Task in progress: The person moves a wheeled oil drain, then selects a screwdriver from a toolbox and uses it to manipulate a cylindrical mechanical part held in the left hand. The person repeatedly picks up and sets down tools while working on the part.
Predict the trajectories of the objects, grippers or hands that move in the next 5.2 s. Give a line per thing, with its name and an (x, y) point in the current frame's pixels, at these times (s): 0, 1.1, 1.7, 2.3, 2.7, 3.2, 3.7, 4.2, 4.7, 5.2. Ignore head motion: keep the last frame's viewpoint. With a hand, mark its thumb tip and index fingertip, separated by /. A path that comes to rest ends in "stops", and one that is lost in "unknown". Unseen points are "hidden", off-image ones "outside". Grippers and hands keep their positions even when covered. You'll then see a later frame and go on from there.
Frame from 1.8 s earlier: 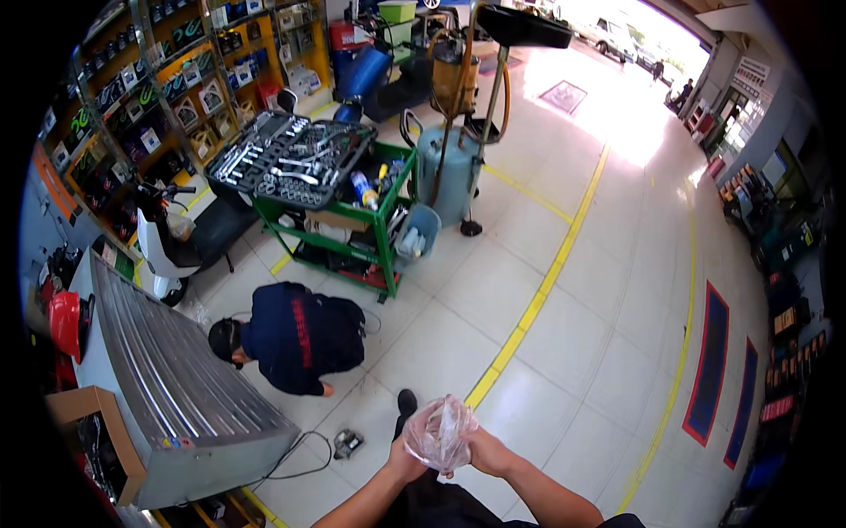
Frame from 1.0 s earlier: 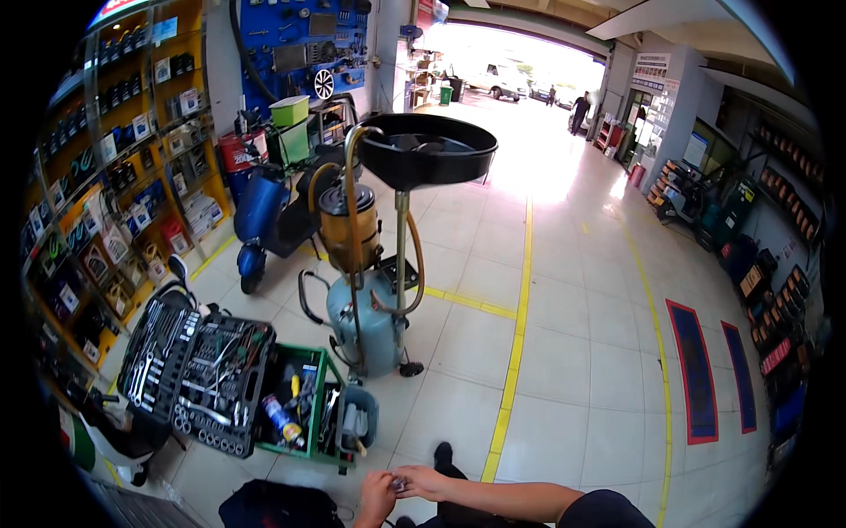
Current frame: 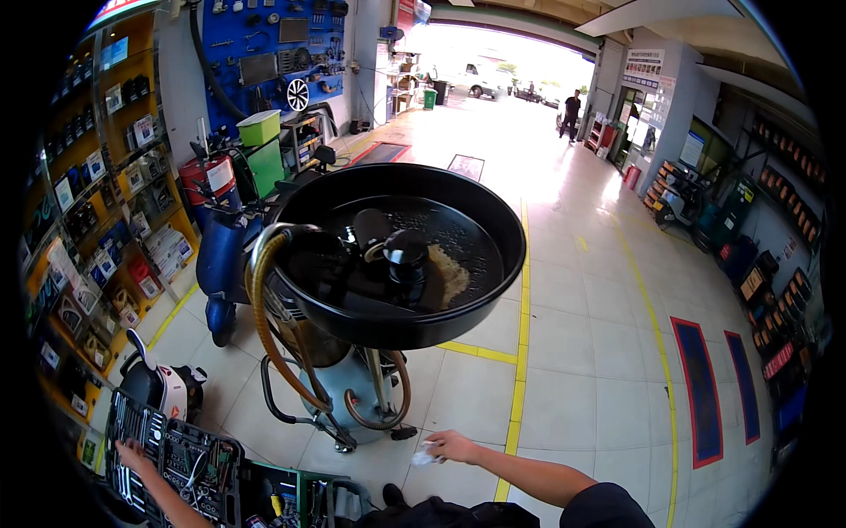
clear plastic bag: (424, 455) (442, 443) (507, 434) (502, 439) (487, 436) (501, 446) (422, 404) (351, 383) hidden hidden
left hand: (117, 433)/(127, 434) (392, 399)/(387, 396) (449, 407)/(440, 405) (449, 410)/(440, 407) (450, 420)/(441, 415) (493, 433)/(486, 425) (416, 405)/(411, 403) (344, 381)/(337, 385) (490, 468)/(488, 474) (555, 494)/(559, 488)
right hand: (425, 452)/(421, 446) (441, 437)/(438, 435) (508, 429)/(505, 431) (500, 433)/(498, 435) (486, 427)/(483, 431) (494, 434)/(485, 433) (520, 423)/(513, 418) (591, 444)/(590, 448) (548, 375)/(549, 381) (510, 415)/(514, 406)

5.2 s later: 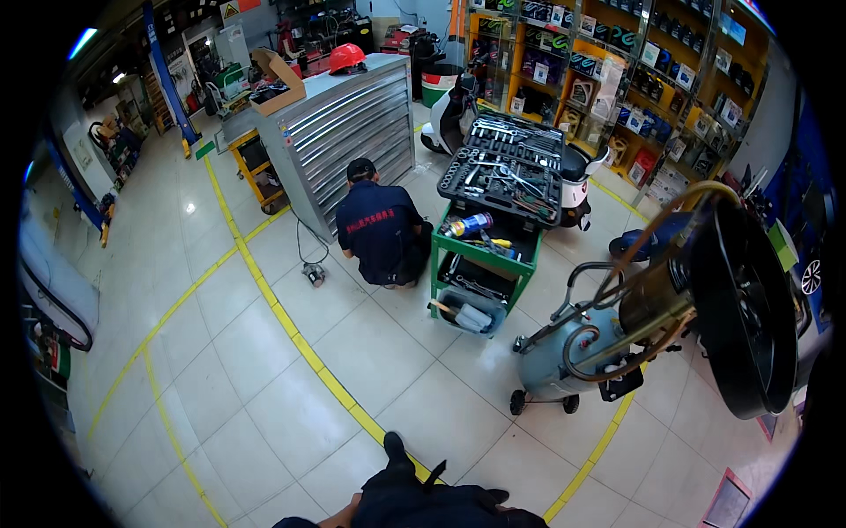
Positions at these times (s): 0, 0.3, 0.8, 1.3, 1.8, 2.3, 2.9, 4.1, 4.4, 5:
left hand: (375, 485)/(375, 493) (356, 459)/(357, 467) (364, 379)/(361, 386) (370, 346)/(366, 349) (402, 229)/(402, 235) (445, 193)/(438, 192) (445, 193)/(438, 191) (445, 190)/(438, 187) stops
right hand: (496, 496)/(499, 505) (478, 457)/(489, 468) (457, 375)/(465, 381) (525, 205)/(530, 196) (527, 219)/(530, 211) (536, 197)/(536, 187) (516, 207)/(520, 201) (531, 208)/(534, 205) stops

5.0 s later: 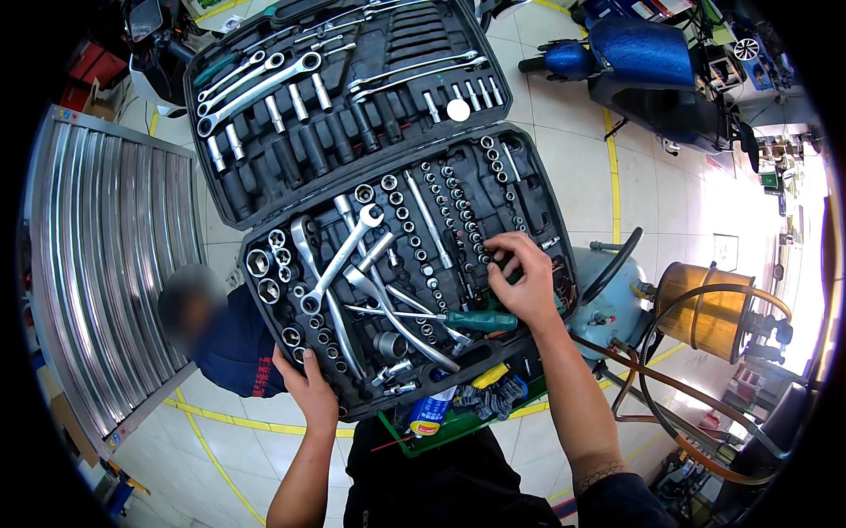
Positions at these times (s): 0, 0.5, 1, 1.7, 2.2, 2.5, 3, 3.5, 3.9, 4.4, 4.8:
dark hex key set in green holder: hidden hidden hidden hidden hidden (510, 285) (527, 282) (527, 282) (520, 276) (502, 270) (509, 276)
copper-colored hex key set in green holder: (544, 333) (544, 333) (544, 333) (544, 333) (544, 333) (544, 333) (546, 322) (540, 313) (519, 302) (501, 296) (501, 296)
left hand: (303, 350)/(283, 336) (303, 351)/(283, 335) (305, 350)/(284, 335) (304, 351)/(282, 336) (301, 352)/(281, 337) (300, 346)/(279, 331) (299, 340)/(280, 326) (407, 364)/(390, 333) (495, 305)/(485, 291) (468, 278)/(468, 254) (472, 294)/(466, 285)
right hand: (493, 266)/(488, 246) (491, 264)/(490, 253) (493, 263)/(493, 256) (497, 262)/(498, 254) (497, 259)/(495, 252) (512, 263)/(504, 261) (549, 314)/(558, 300) (540, 314)/(547, 294) (526, 259)/(527, 255) (517, 266)/(518, 255) (524, 271)/(526, 260)

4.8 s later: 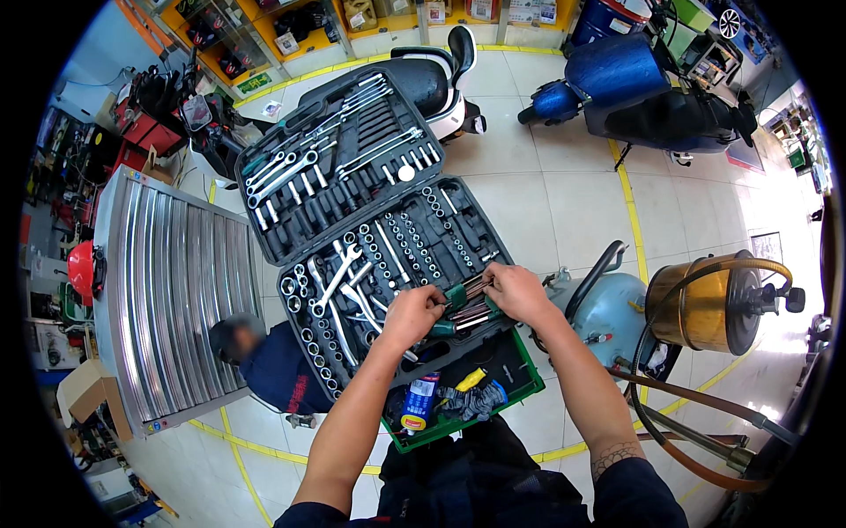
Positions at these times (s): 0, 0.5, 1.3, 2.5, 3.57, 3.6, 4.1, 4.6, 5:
long copper-colored hex key: hidden (478, 291) hidden (353, 487) (281, 418) (281, 417) (282, 423) (294, 422) (295, 432)
starter motor: (299, 420) (299, 420) (299, 420) (299, 420) (309, 413) (309, 413) (306, 422) (309, 449) (295, 456)
left hand: (440, 310)/(437, 304) (447, 319)/(443, 311) (434, 324)/(431, 317) (343, 480)/(343, 479) (314, 412)/(314, 418) (315, 411)/(315, 418) (310, 421)/(319, 423) (307, 448)/(319, 446) (297, 462)/(307, 454)
right hand: (486, 290)/(489, 282) (488, 295)/(490, 287) (478, 291)/(477, 282) (341, 479)/(348, 484) (277, 413)/(278, 413) (276, 413)/(277, 412) (272, 420)/(272, 419) (285, 425)/(291, 425) (287, 433)/(293, 433)

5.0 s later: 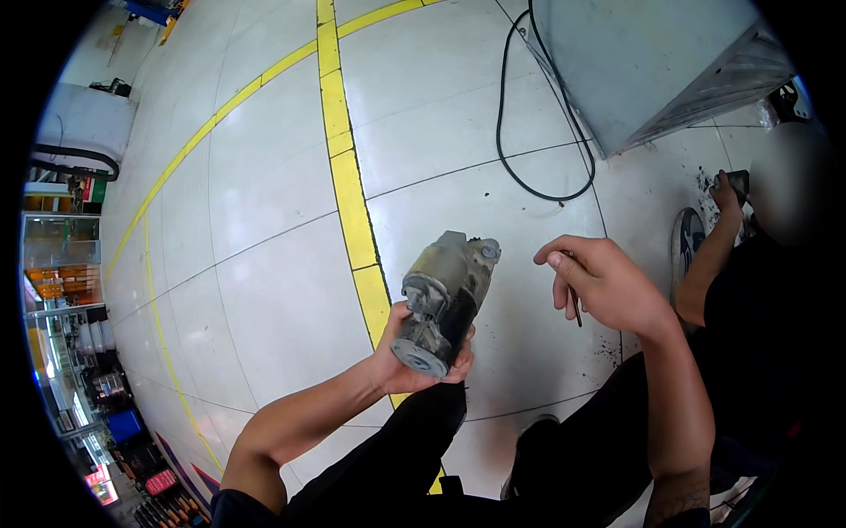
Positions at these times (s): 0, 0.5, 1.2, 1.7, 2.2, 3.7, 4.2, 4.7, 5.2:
long copper-colored hex key: (574, 296) (562, 313) (602, 324) (651, 337) (597, 339) (579, 342) (566, 337) (558, 335) (564, 317)
starter motor: (444, 302) (448, 280) (516, 365) (493, 336) (492, 343) (496, 329) (485, 325) (483, 322) (471, 311)
left hand: (400, 297)/(463, 335) (417, 263)/(470, 297) (496, 421)/(495, 329) (493, 392)/(471, 311) (486, 403)/(463, 310) (497, 385)/(462, 302) (496, 380)/(457, 299) (492, 377)/(455, 301) (487, 372)/(453, 302)
right hand: (554, 259)/(542, 270) (538, 271)/(528, 286) (547, 308)/(525, 317) (691, 303)/(630, 276) (608, 328)/(572, 292) (570, 324)/(567, 297) (566, 310)/(561, 287) (563, 301)/(554, 281) (554, 307)/(545, 285)

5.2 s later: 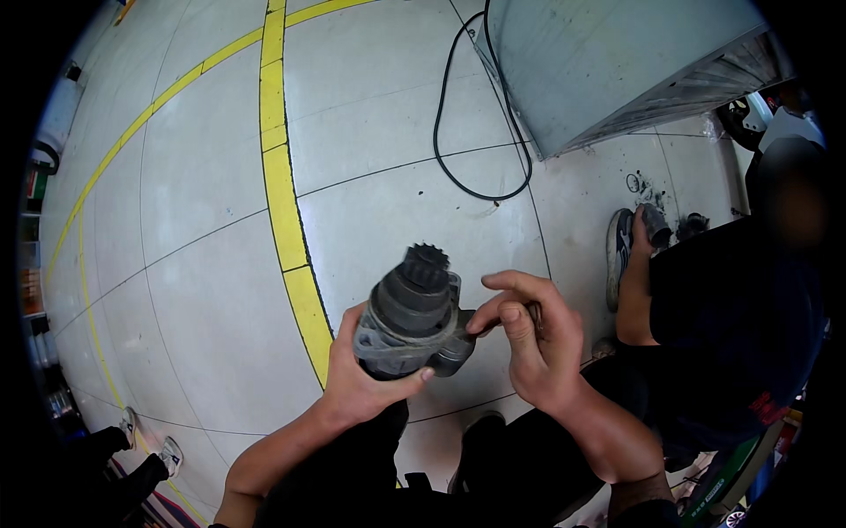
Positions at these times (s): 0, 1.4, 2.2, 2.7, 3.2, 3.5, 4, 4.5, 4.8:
long copper-colored hex key: (509, 317) (432, 353) stops
starter motor: (412, 315) (382, 378) (387, 372) stops
left hand: (430, 375)/(389, 304) (394, 409)/(377, 347) (398, 403)/(382, 345) stops
right hand: (498, 307)/(487, 285) (437, 357)/(438, 357) (435, 356)/(434, 355) (435, 356)/(435, 354) (435, 358)/(433, 354) (433, 353)/(430, 350) (437, 357)/(433, 351) stops

